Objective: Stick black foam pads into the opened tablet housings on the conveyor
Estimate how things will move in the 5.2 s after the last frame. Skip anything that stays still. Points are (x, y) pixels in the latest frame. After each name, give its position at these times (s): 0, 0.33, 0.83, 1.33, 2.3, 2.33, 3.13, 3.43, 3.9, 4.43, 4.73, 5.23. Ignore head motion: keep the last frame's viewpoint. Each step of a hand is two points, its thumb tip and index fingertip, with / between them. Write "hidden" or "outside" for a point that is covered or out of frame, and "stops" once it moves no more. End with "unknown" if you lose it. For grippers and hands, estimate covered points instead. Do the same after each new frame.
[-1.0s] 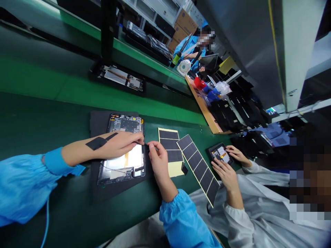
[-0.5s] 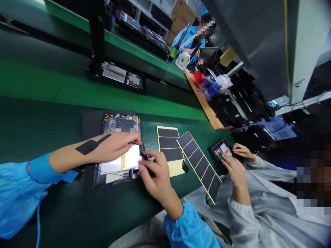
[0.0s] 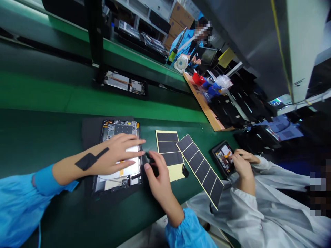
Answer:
opened tablet on black foam mat: (118, 156) (119, 158) (155, 102) (162, 67) (160, 76) stops
opened tablet in black tray: (123, 83) (123, 83) (123, 83) (137, 87) (118, 152) (118, 153) (130, 157) stops
left hand: (132, 158)/(143, 152) (120, 147)/(124, 127) (112, 94)/(104, 82) (118, 85)/(113, 75) (104, 225)/(109, 207) (92, 219)/(98, 202) (111, 188)/(110, 185) (138, 207)/(144, 200) (128, 189)/(140, 183) (126, 192)/(140, 184) (134, 199)/(141, 185) (141, 186)/(141, 187)
right hand: (145, 167)/(144, 155) (136, 170)/(142, 157) (160, 101)/(159, 106) (161, 70)/(162, 71) (137, 129)/(133, 120) (137, 131)/(133, 122) (160, 187)/(155, 182) (144, 194)/(144, 195) (152, 185)/(148, 186) (146, 182)/(146, 173) (148, 183)/(144, 173) (151, 187)/(145, 184)

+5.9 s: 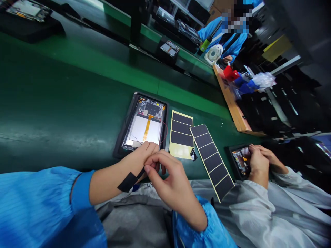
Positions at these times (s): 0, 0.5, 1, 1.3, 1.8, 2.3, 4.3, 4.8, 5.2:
black adhesive foam strip: (141, 173) (163, 157) (154, 148) (155, 148) (154, 148) (154, 151) hidden hidden hidden
black adhesive foam strip: hidden hidden hidden hidden hidden hidden (143, 176) (181, 142) (173, 132)
left hand: (150, 160)/(150, 164) (145, 152)/(152, 153) (143, 151)/(152, 151) (147, 149)/(153, 149) (150, 153)/(154, 148) (149, 152)/(154, 150) unknown
right hand: (148, 166)/(146, 170) (167, 154)/(166, 160) (159, 147)/(158, 149) (158, 148)/(157, 150) (158, 148)/(157, 150) (153, 158)/(154, 149) (151, 177)/(145, 179) (184, 140)/(180, 141) (177, 133)/(173, 134)

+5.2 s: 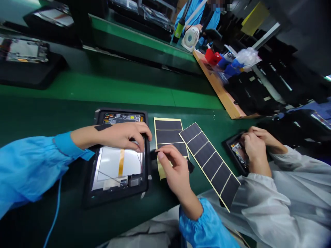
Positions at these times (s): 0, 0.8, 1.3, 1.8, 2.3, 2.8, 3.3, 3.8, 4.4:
black adhesive foam strip: (154, 152) (142, 150) (142, 152) (143, 152) hidden hidden hidden hidden (138, 142)
left hand: (142, 148)/(141, 154) (132, 139)/(141, 153) (135, 143)/(145, 152) (143, 136)/(140, 142) (136, 130)/(141, 140) (131, 131)/(136, 140) (131, 139)/(131, 150) (131, 138)/(135, 148) (132, 134)/(138, 145)
right hand: (159, 152)/(155, 154) (144, 171)/(136, 164) (146, 173)/(139, 167) (149, 175)/(142, 171) (152, 172)/(143, 170) (143, 174)/(136, 173) (145, 170)/(138, 171) (146, 180)/(137, 179) (144, 148)/(136, 144)

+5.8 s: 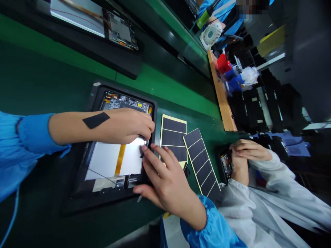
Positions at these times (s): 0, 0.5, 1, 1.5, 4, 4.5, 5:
opened tablet on black foam mat: (93, 19) (93, 19) (93, 19) (93, 19) (106, 148) (100, 174) (101, 170)
right hand: (136, 186)/(140, 162) (142, 167)/(139, 158) (129, 179)/(140, 150) (155, 170)/(154, 149) (132, 121)/(141, 90) (146, 176)/(148, 147) (124, 244)/(125, 239)

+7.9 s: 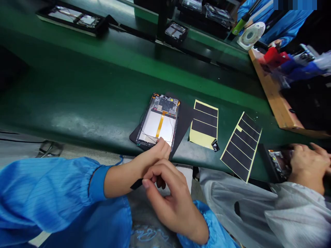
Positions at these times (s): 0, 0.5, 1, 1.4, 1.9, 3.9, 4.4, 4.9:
black adhesive foam strip: (138, 184) (162, 181) (168, 145) (167, 144) (165, 143) hidden hidden hidden
black adhesive foam strip: hidden (132, 166) (132, 166) (132, 166) (132, 166) (149, 191) (161, 187) (202, 153)
right hand: (147, 182)/(144, 185) (168, 173)/(170, 179) (172, 144)/(174, 149) (170, 143)/(171, 147) (168, 142)/(176, 144) (167, 200)/(161, 193) (174, 223)/(163, 223) (215, 156)/(206, 159)

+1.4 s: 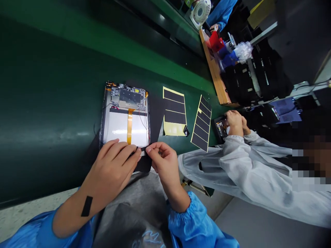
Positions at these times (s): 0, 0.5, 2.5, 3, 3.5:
black adhesive foam strip: (87, 206) (87, 206) (130, 219) (141, 203) (176, 144)
left hand: (134, 157)/(141, 153) (136, 159)/(140, 154) (144, 173)/(146, 170) unknown
right hand: (147, 147)/(149, 150) (144, 146)/(154, 144) outside outside (196, 151)/(187, 155)

